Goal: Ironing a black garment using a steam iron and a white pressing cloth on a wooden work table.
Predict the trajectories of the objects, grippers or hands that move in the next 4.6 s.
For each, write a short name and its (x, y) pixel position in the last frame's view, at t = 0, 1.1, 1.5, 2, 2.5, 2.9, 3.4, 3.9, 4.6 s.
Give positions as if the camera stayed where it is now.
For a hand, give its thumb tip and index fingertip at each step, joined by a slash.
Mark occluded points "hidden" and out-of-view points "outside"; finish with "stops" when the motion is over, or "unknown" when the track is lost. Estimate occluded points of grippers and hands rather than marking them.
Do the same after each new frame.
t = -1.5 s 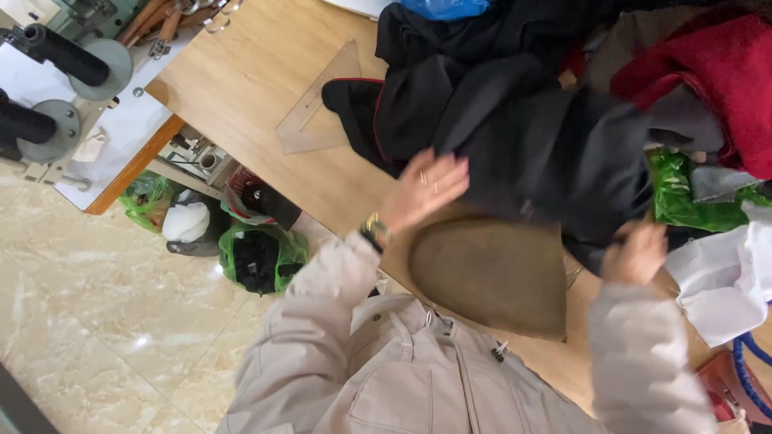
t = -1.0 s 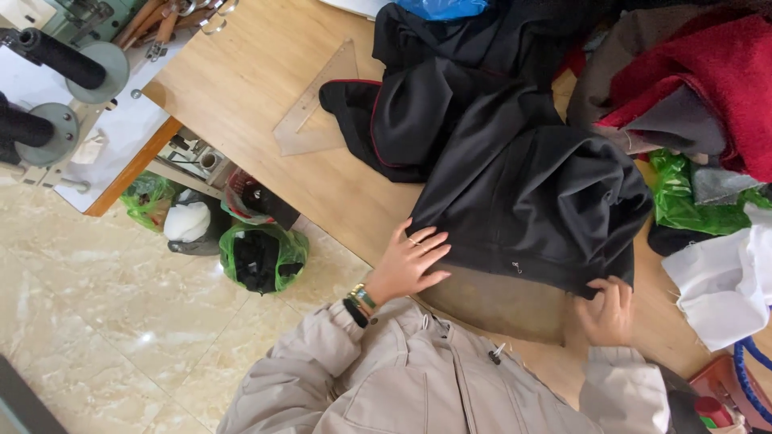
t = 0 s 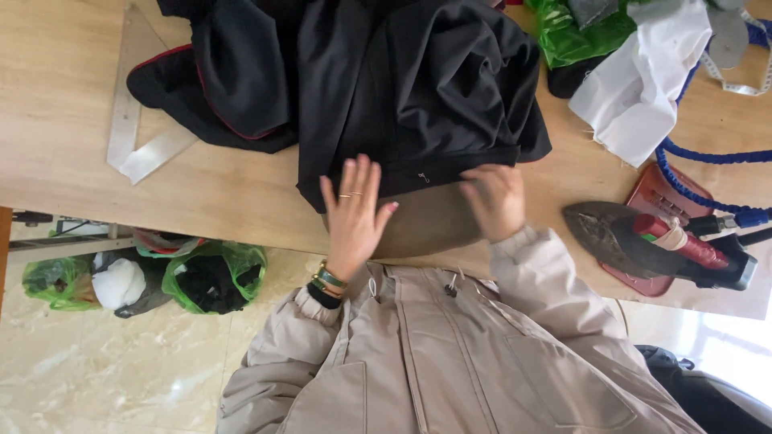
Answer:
black garment with red piping: (386, 90) (383, 90) (356, 69) stops
white pressing cloth: (639, 82) (659, 80) (553, 181) (596, 232) (606, 282) (465, 203) (447, 159) (447, 167) (446, 176)
steam iron with red handle: (657, 245) (657, 245) (657, 245) (657, 245) (657, 245) (657, 245) (657, 245) (645, 243) (631, 241)
left hand: (396, 204)/(378, 166) (440, 210)/(440, 170) (519, 243)/(524, 194) (519, 237)/(525, 246) (457, 277)/(457, 274) (361, 211)/(366, 197) (429, 217)/(412, 170) (445, 215)/(431, 171) (429, 222)/(428, 182)
right hand: (461, 184)/(465, 172) (740, 90)/(733, 82) (537, 231)/(531, 215) (667, 304)/(644, 301) (749, 313)/(730, 295) (551, 138)/(555, 122) (432, 204)/(424, 165) (477, 183)/(479, 144) (629, 236)/(662, 187)

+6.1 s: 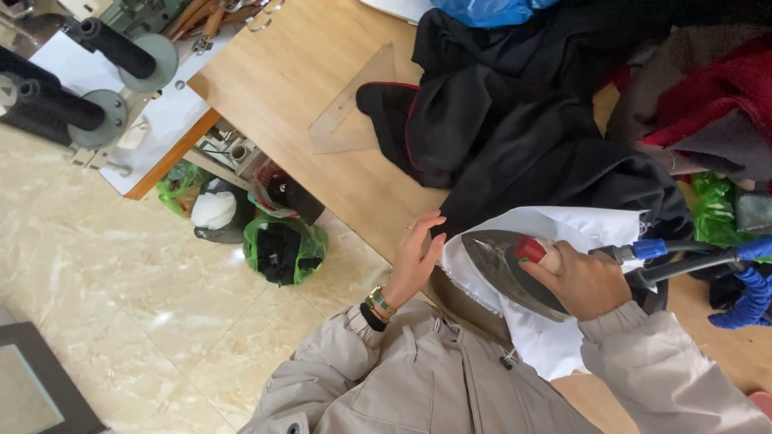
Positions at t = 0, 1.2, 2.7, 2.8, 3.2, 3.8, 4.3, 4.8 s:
steam iron with red handle: (531, 268) (533, 272) (533, 270) (534, 269) (559, 274) (602, 243) (607, 247) (610, 245)
brown pressing pad: (464, 307) (464, 307) (464, 307) (464, 307) (479, 311) (505, 268) (551, 266) (551, 266)
left hand: (441, 235)/(445, 217) (441, 241)/(443, 227) (453, 244)/(454, 231) (455, 245)/(456, 232) (463, 276)/(453, 245) (472, 273)/(483, 239) (481, 275)/(488, 234) (495, 240)/(489, 224)
right hand: (524, 269)/(561, 260) (522, 265)/(557, 246) (515, 264)/(552, 249) (515, 261)/(552, 251) (532, 266)/(567, 262) (571, 231)/(613, 228) (577, 231)/(617, 233) (578, 235)/(612, 233)

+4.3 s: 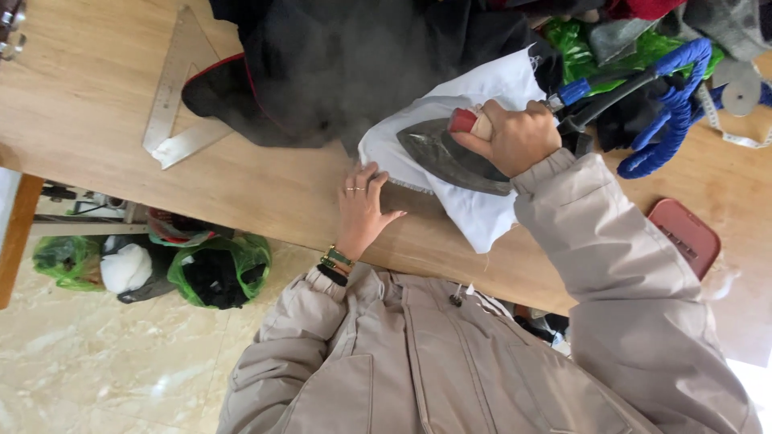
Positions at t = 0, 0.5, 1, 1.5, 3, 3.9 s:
black garment with red piping: (368, 60) (368, 60) (368, 60) (368, 60) (398, 73) (388, 52)
white pressing cloth: (461, 151) (461, 151) (461, 151) (510, 145) (630, 187) (630, 187)
steam iron with red handle: (468, 145) (469, 143) (517, 181) (655, 280) (691, 283) (691, 283)
left hand: (401, 215)/(385, 174) (390, 178)/(378, 165) (386, 138)/(376, 124) (468, 184)/(478, 184) (457, 160)/(446, 114) (292, 57)/(312, 9)
right hand: (457, 136)/(493, 121) (460, 140)/(490, 124) (510, 186)/(543, 163) (647, 273)/(682, 256) (530, 124)/(521, 107) (520, 22)/(523, 19)

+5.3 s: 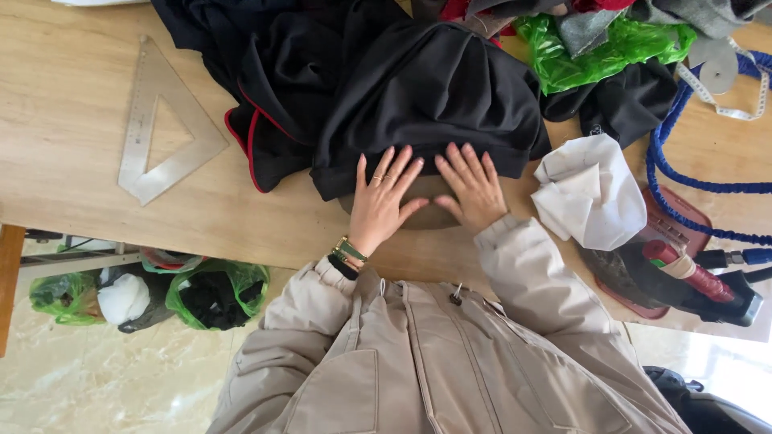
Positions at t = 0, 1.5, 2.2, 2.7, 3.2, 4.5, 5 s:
white pressing cloth: (589, 193) (509, 226) (463, 238) (484, 253) (475, 223) (443, 196) (412, 225)
steam iron with red handle: (675, 277) (675, 277) (675, 277) (675, 277) (675, 277) (614, 250) (404, 181)
left hand: (427, 202)/(423, 163) (445, 229)/(446, 218) (465, 263)/(484, 206) (402, 269)/(394, 256) (353, 215)/(355, 207) (408, 204)/(395, 167) (327, 191)/(336, 168)
right hand: (436, 200)/(439, 160) (466, 224)/(481, 200) (456, 260)/(451, 254) (559, 242)/(564, 252) (600, 201)/(607, 200) (601, 248)/(634, 218) (385, 197)/(408, 167)

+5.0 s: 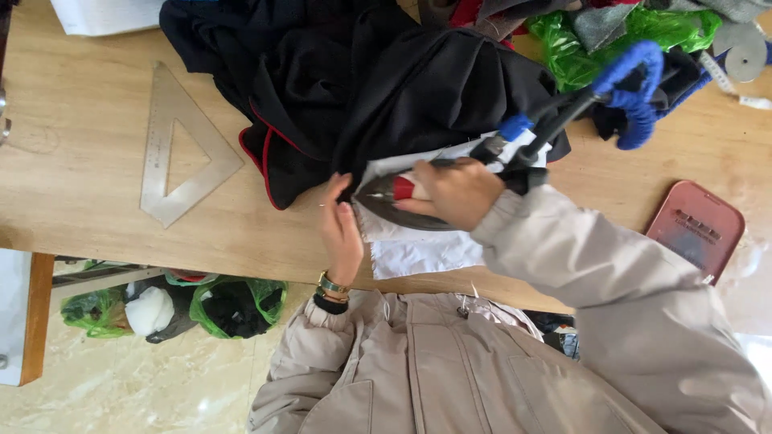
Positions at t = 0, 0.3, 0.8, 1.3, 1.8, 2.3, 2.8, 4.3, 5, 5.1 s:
white pressing cloth: (428, 229) (428, 229) (428, 229) (428, 229) (428, 229) (428, 229) (428, 229) (464, 205) (502, 261) (488, 260)
steam iron with red handle: (422, 195) (422, 193) (456, 195) (411, 207) (411, 207) (411, 212) (465, 194) (677, 255) (692, 267) (692, 267)
left hand: (343, 204)/(351, 180) (334, 204)/(341, 182) (330, 211)/(338, 192) (335, 213)/(343, 198) (332, 215)/(340, 201) (336, 216)/(343, 203) (345, 215)/(352, 201) (411, 193)/(408, 181) (483, 259)/(487, 246) (451, 221)/(452, 197)
right hand: (402, 206)/(424, 175) (402, 206)/(430, 176) (439, 202)/(468, 166) (410, 200)/(437, 169) (415, 198)/(437, 167) (410, 198)/(440, 170) (456, 187)/(486, 163) (668, 221)/(696, 236) (495, 283)/(481, 257) (509, 318)/(481, 276)

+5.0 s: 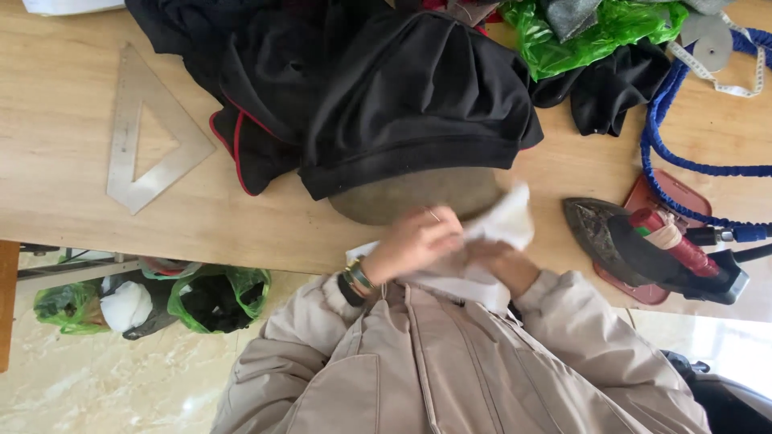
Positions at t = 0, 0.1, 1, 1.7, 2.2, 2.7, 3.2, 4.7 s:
black garment with red piping: (386, 102) (386, 102) (371, 92) (356, 112) (382, 105) (372, 89) (374, 67) (385, 101)
white pressing cloth: (476, 247) (463, 248) (430, 271) (430, 271) (430, 271) (430, 271) (430, 271) (468, 240)
left hand: (455, 244)/(460, 231) (425, 207)/(426, 182) (432, 165)/(428, 124) (304, 170)/(315, 138) (297, 213)/(292, 168) (315, 162)/(310, 140) (317, 137)/(340, 123) (429, 196)/(423, 163)
right hand: (470, 270)/(457, 245) (482, 304)/(457, 263) (494, 145)/(486, 137) (531, 159)/(526, 138) (552, 121)/(550, 142) (534, 16)/outside (506, 103)/(503, 102) (462, 257)/(466, 240)

